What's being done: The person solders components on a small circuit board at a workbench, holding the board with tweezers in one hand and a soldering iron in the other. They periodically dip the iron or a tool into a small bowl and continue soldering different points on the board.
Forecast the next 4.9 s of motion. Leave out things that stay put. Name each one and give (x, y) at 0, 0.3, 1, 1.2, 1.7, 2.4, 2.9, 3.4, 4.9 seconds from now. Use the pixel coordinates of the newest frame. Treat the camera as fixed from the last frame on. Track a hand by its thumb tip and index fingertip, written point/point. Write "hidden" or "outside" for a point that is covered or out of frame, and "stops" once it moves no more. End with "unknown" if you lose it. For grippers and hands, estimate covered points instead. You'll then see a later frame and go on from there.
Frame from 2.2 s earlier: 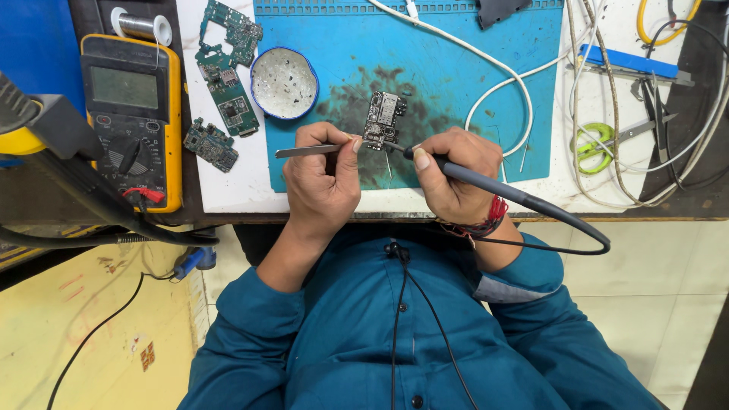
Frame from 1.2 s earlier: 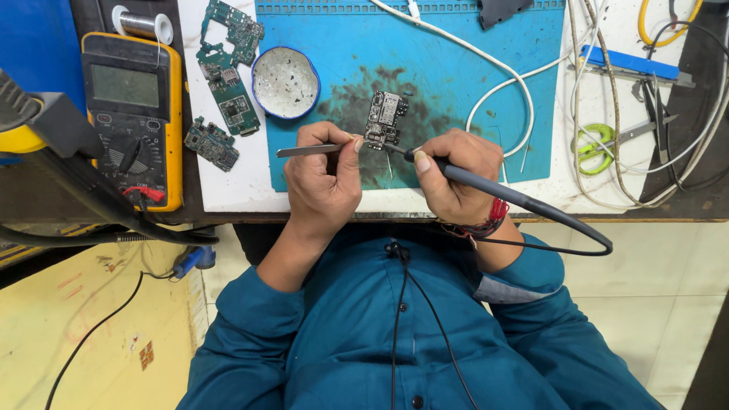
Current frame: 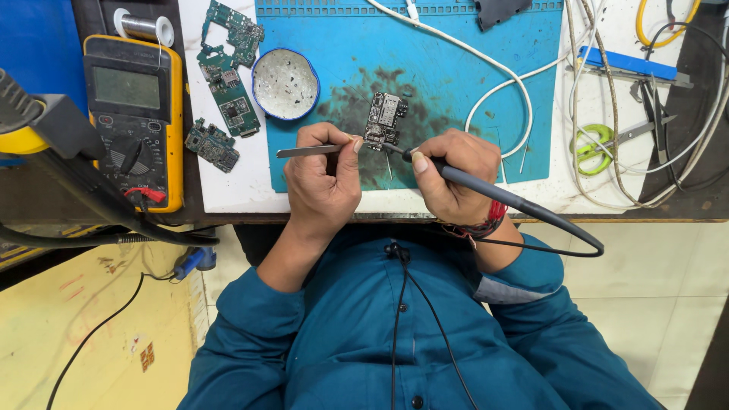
grey soldering iron: (474, 182) (474, 183) (474, 186) (474, 187) (471, 186) (470, 187) (470, 183) (469, 184) (431, 165)
right hand: (417, 155)/(422, 158) (417, 155)/(422, 160) (417, 155)/(422, 161) (416, 156)/(421, 161) (415, 158)/(420, 161) (414, 158)/(419, 161) (418, 153)/(421, 156) (417, 155)/(421, 156) (400, 132)/(415, 109)

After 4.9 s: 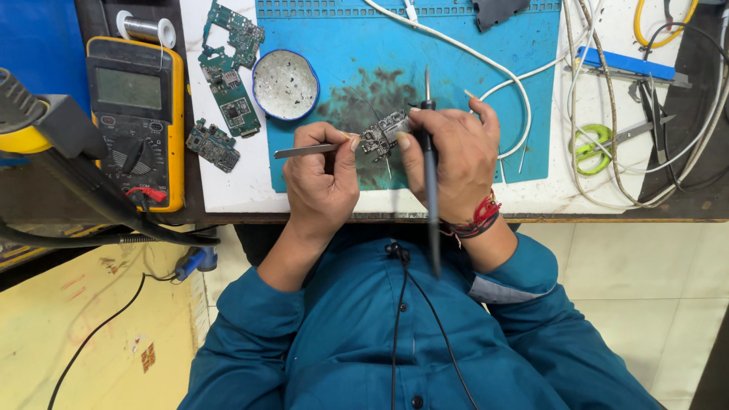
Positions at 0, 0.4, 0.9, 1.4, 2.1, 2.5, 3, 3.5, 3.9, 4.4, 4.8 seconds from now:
grey soldering iron: (431, 165) (458, 175) (460, 190) (453, 189) (453, 190) (454, 190) (447, 182) (456, 190) stops
right hand: (400, 133)/(414, 109) (411, 145)/(424, 126) (409, 160)/(413, 156) (400, 161)/(407, 155) (398, 163)/(406, 157) (399, 162)/(407, 158) (395, 158)/(409, 144) (404, 151)/(410, 157) stops

